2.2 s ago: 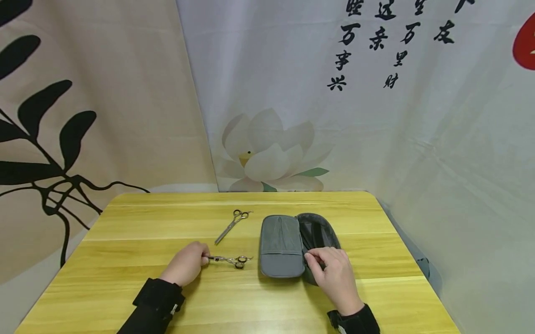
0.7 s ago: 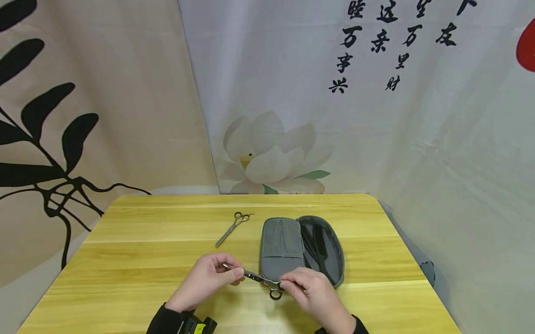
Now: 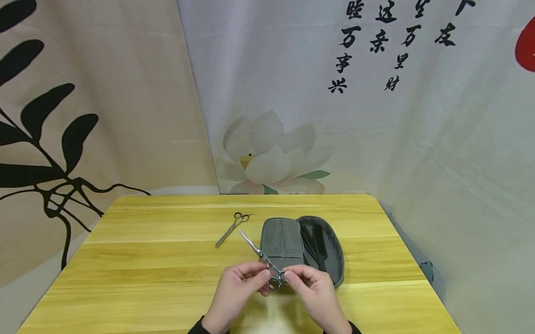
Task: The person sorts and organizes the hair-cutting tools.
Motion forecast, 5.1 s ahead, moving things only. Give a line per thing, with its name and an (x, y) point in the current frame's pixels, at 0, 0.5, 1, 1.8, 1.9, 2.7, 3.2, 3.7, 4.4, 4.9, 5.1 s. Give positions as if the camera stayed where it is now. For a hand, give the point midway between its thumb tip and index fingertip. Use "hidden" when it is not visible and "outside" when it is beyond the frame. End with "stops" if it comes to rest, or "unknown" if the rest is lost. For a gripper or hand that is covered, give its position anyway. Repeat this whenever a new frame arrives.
silver pointed cutting scissors: (264, 258) (255, 262) (253, 270) (253, 269) (253, 267) (257, 271) (259, 269) stops
left hand: (269, 271) (267, 275) (263, 275) (263, 270) (261, 267) (261, 270) (258, 267) (258, 266) stops
right hand: (281, 273) (276, 280) (272, 288) (271, 288) (271, 290) (267, 294) (270, 293) (271, 293) (271, 291) stops

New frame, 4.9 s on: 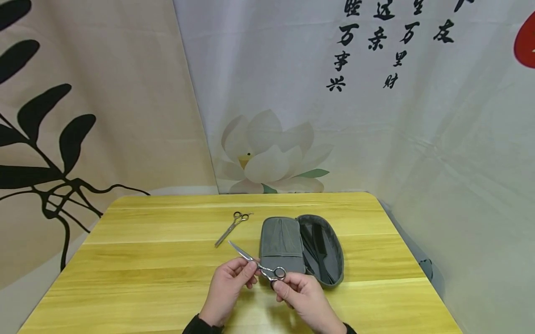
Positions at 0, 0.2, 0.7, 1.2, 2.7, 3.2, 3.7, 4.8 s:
silver pointed cutting scissors: (258, 266) (258, 265) (258, 265) (258, 266) (322, 281) (309, 281) (301, 274) (295, 258)
left hand: (255, 263) (255, 263) (254, 261) (256, 263) (268, 272) (272, 271) (273, 276) (275, 286)
right hand: (272, 288) (271, 286) (271, 287) (272, 280) (335, 299) (317, 302) (303, 296) (292, 279)

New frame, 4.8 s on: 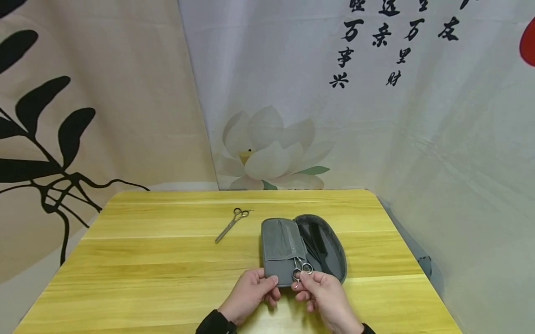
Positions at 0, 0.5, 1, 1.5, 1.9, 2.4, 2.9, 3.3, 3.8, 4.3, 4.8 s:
silver pointed cutting scissors: (296, 255) (294, 253) (293, 254) (293, 254) (292, 255) (290, 255) (288, 256) (286, 257) stops
left hand: (276, 282) (276, 282) (276, 283) (275, 285) (275, 283) (274, 284) (262, 270) stops

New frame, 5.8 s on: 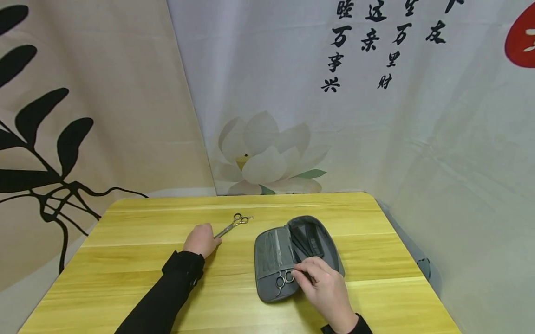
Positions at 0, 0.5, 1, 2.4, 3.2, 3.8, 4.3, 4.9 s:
silver thinning scissors: (229, 227) (229, 228) (234, 217) (279, 262) (273, 268) (266, 274) (269, 269) (272, 265)
left hand: (214, 240) (214, 240) (227, 235) (252, 258) (243, 252) (243, 251) (241, 251) (262, 271)
right hand: (290, 272) (289, 272) (288, 272) (295, 271) (283, 275) (276, 293) (281, 288) (283, 286)

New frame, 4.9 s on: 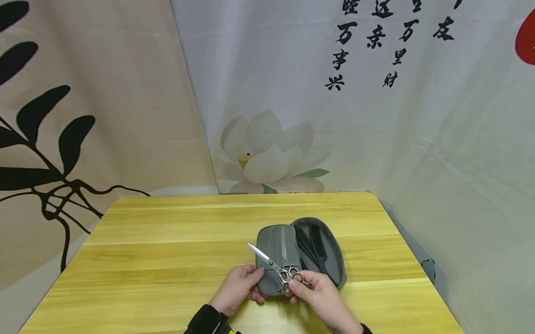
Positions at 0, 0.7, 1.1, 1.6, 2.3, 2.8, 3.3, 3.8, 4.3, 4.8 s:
silver thinning scissors: (274, 265) (276, 262) (281, 259) (285, 258) (291, 267) (287, 269) (279, 274) (272, 274) (270, 272) (268, 269)
grey zippered tool case: (299, 255) (293, 248) (274, 237) stops
left hand: (264, 271) (259, 271) (254, 265) (253, 267) (255, 267) stops
right hand: (285, 287) (287, 284) (289, 278) (295, 269) (305, 268) (297, 273) (287, 289) (281, 293) (282, 287) (283, 284)

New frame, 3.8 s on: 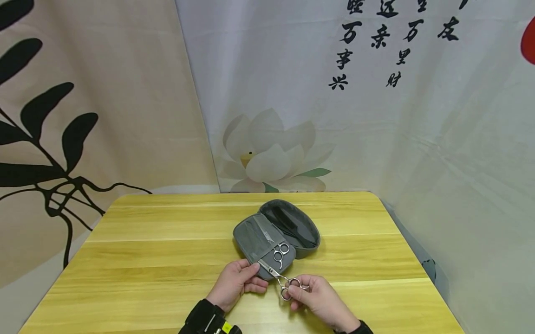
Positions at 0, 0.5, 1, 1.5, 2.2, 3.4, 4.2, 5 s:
silver thinning scissors: (274, 273) (272, 270) (270, 268) (271, 267) (269, 269) (265, 267) stops
right hand: (283, 292) (284, 286) (285, 282) (287, 279) (284, 284) (279, 286) stops

